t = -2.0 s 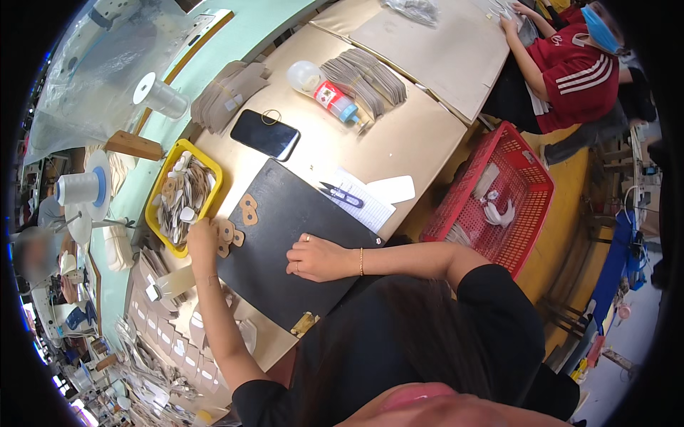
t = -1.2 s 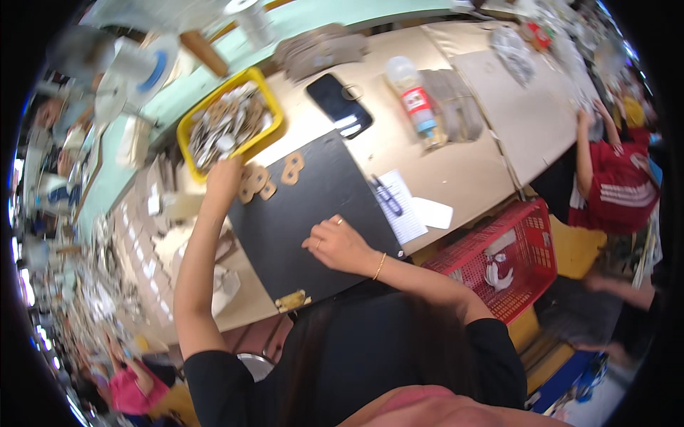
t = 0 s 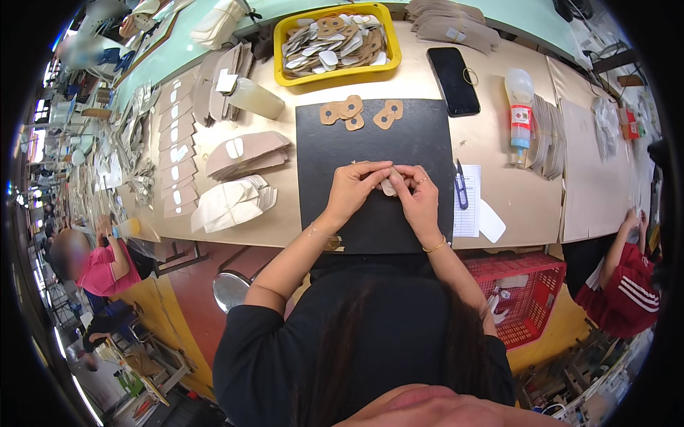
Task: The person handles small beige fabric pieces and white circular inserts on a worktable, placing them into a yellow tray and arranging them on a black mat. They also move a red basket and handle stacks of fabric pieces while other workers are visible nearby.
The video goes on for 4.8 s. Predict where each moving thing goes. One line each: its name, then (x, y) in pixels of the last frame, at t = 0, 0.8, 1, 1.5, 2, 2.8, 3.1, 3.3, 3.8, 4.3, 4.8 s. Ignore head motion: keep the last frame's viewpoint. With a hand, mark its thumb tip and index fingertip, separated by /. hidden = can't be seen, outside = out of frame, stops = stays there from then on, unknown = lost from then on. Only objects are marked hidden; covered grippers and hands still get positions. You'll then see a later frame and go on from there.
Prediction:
small tan fabric piece with round hole: (389, 185) (372, 186) (371, 184) (370, 181) (368, 172) (370, 173) (369, 172) (367, 171) (384, 183) stops
red plastic basket: (515, 298) (515, 298) (515, 298) (515, 298) (515, 298) (515, 298) (515, 298) (515, 298) (515, 298) (495, 313) (494, 311)
left hand: (386, 170)/(389, 162) (366, 52)/(359, 30) (351, 44)/(355, 37) (344, 62)/(346, 41) (349, 45)/(340, 34) (353, 39)/(346, 32) (351, 37)/(343, 32) (352, 31)/(346, 26) (369, 51)/(361, 34) (370, 47)/(362, 25) (365, 45)/(356, 23)
right hand: (393, 177)/(395, 168) (381, 186)/(378, 183) (375, 186)/(374, 181) (372, 184)/(371, 179) (367, 174)/(366, 171) (370, 174)/(367, 169) (369, 175)/(366, 169) (368, 175)/(366, 170) (516, 222)/(525, 227) (500, 268)/(496, 278) (499, 264)/(493, 271)

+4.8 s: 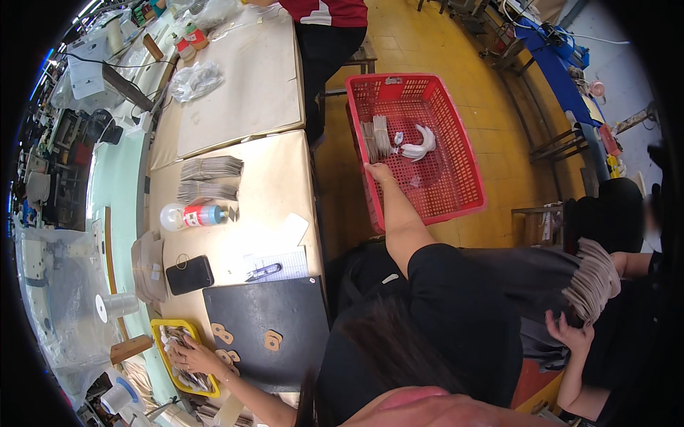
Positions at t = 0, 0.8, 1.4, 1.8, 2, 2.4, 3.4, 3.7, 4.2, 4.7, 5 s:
red plastic basket: (415, 149) (408, 147) (407, 147) (373, 133) (354, 139) (378, 136) (409, 147) stops
banded bundle of beige fabric pieces: outside outside outside outside outside outside (281, 420) (277, 416) (278, 410) outside (273, 412)
left hand: (184, 336)/(170, 341) (189, 337)/(180, 342) (191, 338)/(183, 341) (192, 332)/(170, 342) (223, 368)/(199, 370) outside (283, 423)/(279, 422) (285, 419)/(278, 413) outside/(266, 416) outside outside/(273, 404)
right hand: (363, 161)/(375, 161) (363, 160)/(375, 153) (364, 162)/(370, 158) (353, 156)/(354, 149) (345, 150)/(344, 143) (354, 144)/(352, 138) (365, 169)/(369, 163) (376, 168)/(375, 166) (369, 179)/(370, 179) (370, 181)/(369, 181) (365, 182)/(365, 182)

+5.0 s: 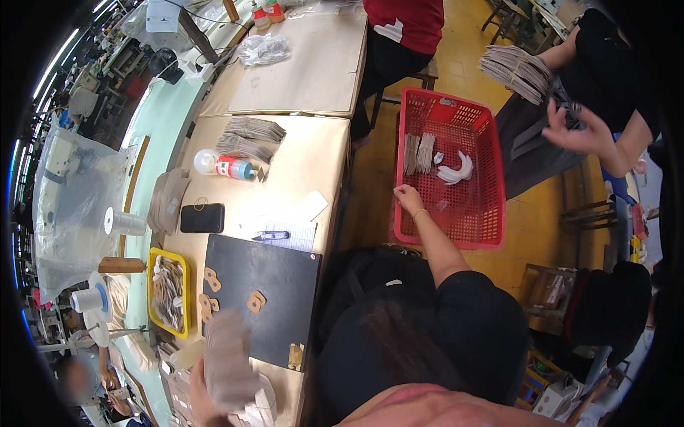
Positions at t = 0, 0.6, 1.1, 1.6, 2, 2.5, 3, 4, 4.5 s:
banded bundle of beige fabric pieces: (229, 361) (479, 159) (489, 133) hidden hidden hidden hidden hidden hidden
left hand: (254, 403)/(232, 356) (499, 177)/(446, 158) (477, 190)/(429, 102) (205, 395)/(183, 398) (266, 426)/outside (264, 413)/outside stops
right hand: (395, 190)/(396, 189) (397, 193)/(397, 192) (426, 188)/(427, 182) (322, 158)/(316, 144) (239, 338)/(227, 340) (213, 424)/(210, 421) (179, 389)/(178, 378) (173, 420)/(166, 414) (194, 400)/(177, 382)

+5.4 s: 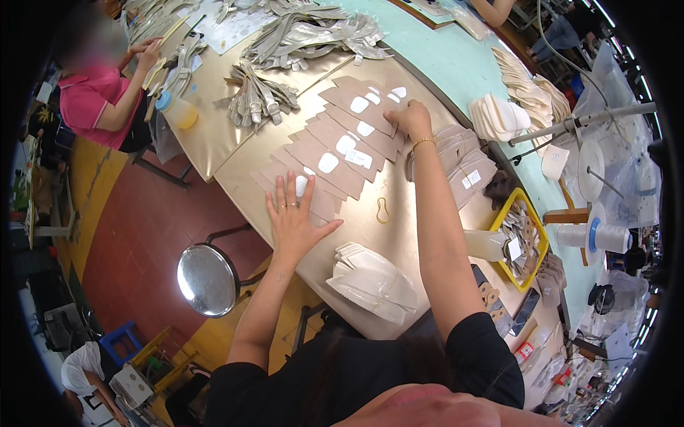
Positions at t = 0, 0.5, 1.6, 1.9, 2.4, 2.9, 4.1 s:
overlapping beige fabric pieces with white patches: (342, 147) (339, 151) (323, 161) (322, 159) (338, 154) (325, 155) (331, 145)
right hand: (385, 116)/(405, 109) (415, 84)/(426, 79) (367, 143)/(383, 124) (370, 153)/(380, 133) (377, 184)/(383, 167) (387, 243)/(388, 229) (356, 160)/(357, 134)

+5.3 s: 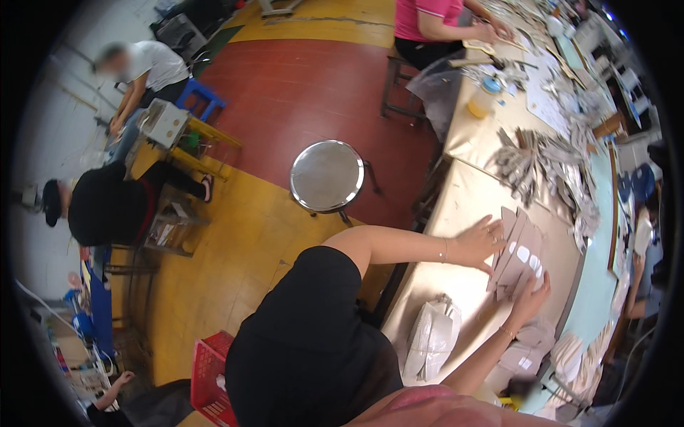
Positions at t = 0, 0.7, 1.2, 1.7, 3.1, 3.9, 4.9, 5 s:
overlapping beige fabric pieces with white patches: (517, 254) (519, 253) (519, 255) (509, 244) (465, 230) hidden (394, 207) (394, 207)
banded bundle of white fabric pieces: (432, 338) (432, 338) (432, 338) (432, 338) (470, 308) (473, 225) (441, 239) (441, 239)
left hand: (489, 275)/(502, 240) (493, 276)/(508, 240) (505, 264)/(513, 235) (500, 245)/(501, 217) (423, 213)/(431, 220) (411, 203)/(426, 215) (460, 407)/(510, 380) (475, 406)/(506, 384)
right hand: (534, 276)/(547, 272) (535, 251)/(539, 261) (537, 255)/(539, 270) (519, 252)/(518, 262) (462, 310)/(517, 277) (451, 225)/(452, 192) outside outside

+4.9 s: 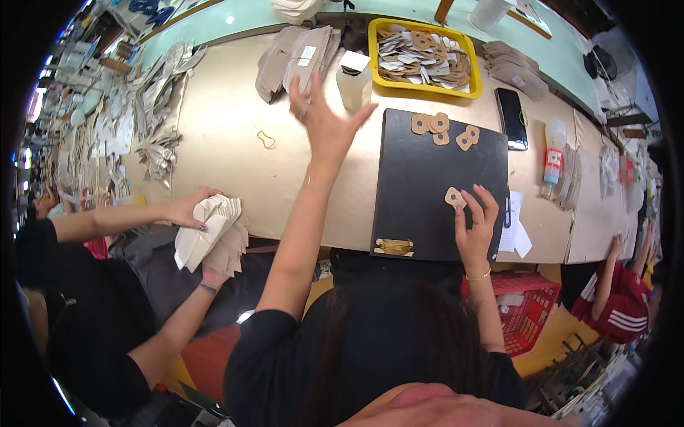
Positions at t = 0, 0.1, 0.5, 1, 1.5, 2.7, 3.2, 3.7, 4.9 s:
plastic bottle of pale yellow liquid: (354, 83) (353, 77) (267, 144) (187, 339) (187, 331) hidden hidden hidden hidden
left hand: (376, 111)/(314, 73) (376, 87)/(334, 66) (292, 140)/(240, 138) (169, 339)/(137, 329) (174, 332)/(142, 343) (428, 151)/(409, 115) (459, 181)/(460, 173) (456, 189)/(454, 186) (450, 183)/(454, 172)
right hand: (460, 209)/(463, 193) (465, 214)/(471, 198) (481, 209)/(481, 197) (460, 210)/(457, 201) (460, 212)/(456, 206) (452, 190)/(452, 183) (465, 187)/(463, 183) (525, 226)/(519, 228) (440, 233)/(439, 229)

